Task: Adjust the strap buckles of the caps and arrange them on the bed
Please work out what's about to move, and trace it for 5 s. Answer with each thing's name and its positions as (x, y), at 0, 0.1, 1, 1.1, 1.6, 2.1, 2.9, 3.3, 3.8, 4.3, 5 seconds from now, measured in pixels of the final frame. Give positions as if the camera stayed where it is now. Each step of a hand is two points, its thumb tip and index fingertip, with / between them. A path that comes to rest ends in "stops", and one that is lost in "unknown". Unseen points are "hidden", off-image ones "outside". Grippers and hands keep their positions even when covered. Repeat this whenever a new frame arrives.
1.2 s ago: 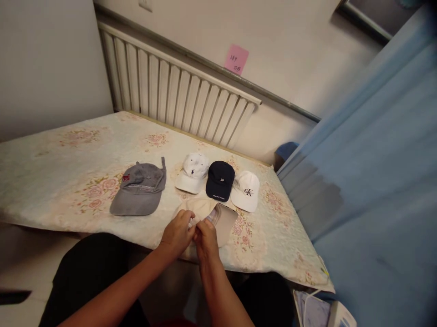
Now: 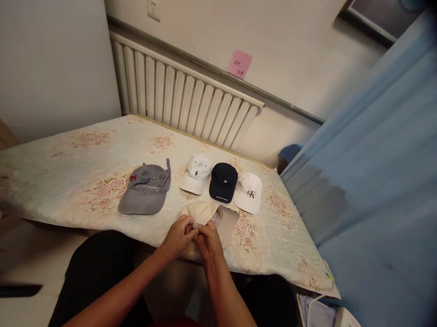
left hand: (196, 230)/(193, 231) (196, 230)/(193, 231) (195, 227)/(193, 228) (195, 226)/(193, 228) (194, 221)/(192, 229) (195, 226)/(191, 232) (195, 225)/(190, 229) (194, 225)/(192, 228) (194, 224)/(192, 229) (194, 222)/(188, 230) (192, 222)/(189, 230)

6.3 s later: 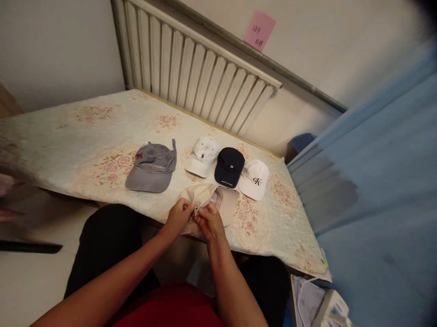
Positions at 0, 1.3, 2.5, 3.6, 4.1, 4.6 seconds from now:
left hand: (195, 204)/(191, 210) (194, 208)/(191, 213) (194, 215)/(198, 206) (192, 215)/(197, 205) (192, 216)/(199, 204) (198, 211)/(197, 208)

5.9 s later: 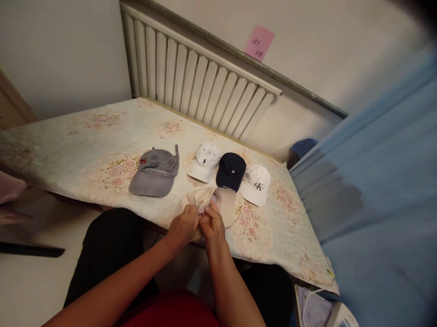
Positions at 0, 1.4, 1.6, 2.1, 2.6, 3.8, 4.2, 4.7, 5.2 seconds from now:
beige baseball cap: (207, 200) (206, 200) (207, 200) (222, 194) (236, 189) (237, 186) (235, 183) (232, 184) (232, 184)
left hand: (196, 214)/(196, 216) (195, 220)/(196, 212) (191, 215)/(192, 206) (209, 227)/(197, 200) (208, 207)/(212, 186) (216, 186)/(224, 182) (217, 190)/(221, 181) (214, 192)/(218, 181) (213, 192)/(217, 181)
right hand: (204, 208)/(207, 196) (201, 205)/(201, 207) (208, 200)/(207, 198) (232, 189)/(233, 187) (244, 200)/(247, 192) (255, 200)/(251, 198) (252, 201)/(248, 196) stops

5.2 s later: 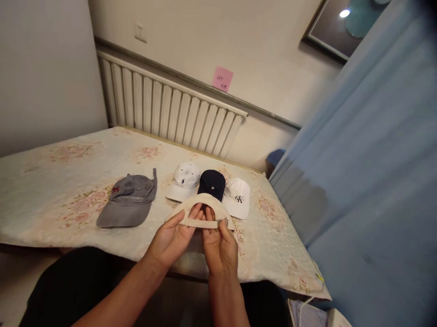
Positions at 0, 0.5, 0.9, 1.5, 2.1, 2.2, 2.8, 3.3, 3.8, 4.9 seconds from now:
right hand: (222, 217)/(219, 210) (224, 220)/(221, 213) (219, 220)/(216, 217) (218, 221)/(216, 221) (220, 221)/(218, 220) (220, 220)/(217, 220) (218, 222)/(217, 221) (216, 223)/(214, 221) (217, 223)/(215, 222) (215, 222)/(216, 218)

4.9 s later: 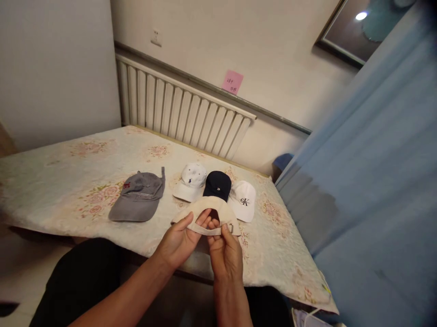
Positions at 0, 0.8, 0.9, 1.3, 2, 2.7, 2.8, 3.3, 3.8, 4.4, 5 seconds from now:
beige baseball cap: (209, 204) (209, 203) (209, 204) (206, 205) (206, 205) (209, 208) (210, 208) (215, 219) (206, 217) (206, 218) (215, 231)
left hand: (196, 214)/(201, 205) (189, 211)/(197, 202) (189, 211)/(197, 202) (182, 207)/(194, 202) (182, 207)/(193, 199) (190, 209)/(199, 201) (193, 210)/(200, 201) (212, 221)/(220, 210) (196, 212)/(203, 203) (192, 213)/(198, 203) (203, 227)/(209, 215)
right hand: (222, 222)/(223, 218) (230, 220)/(226, 210) (230, 220)/(226, 210) (230, 221)/(226, 212) (232, 222)/(229, 211) (249, 225)/(235, 212) (248, 229)/(231, 211) (221, 225)/(225, 216) (226, 224)/(226, 215) (233, 225)/(231, 211) (235, 239)/(236, 225)

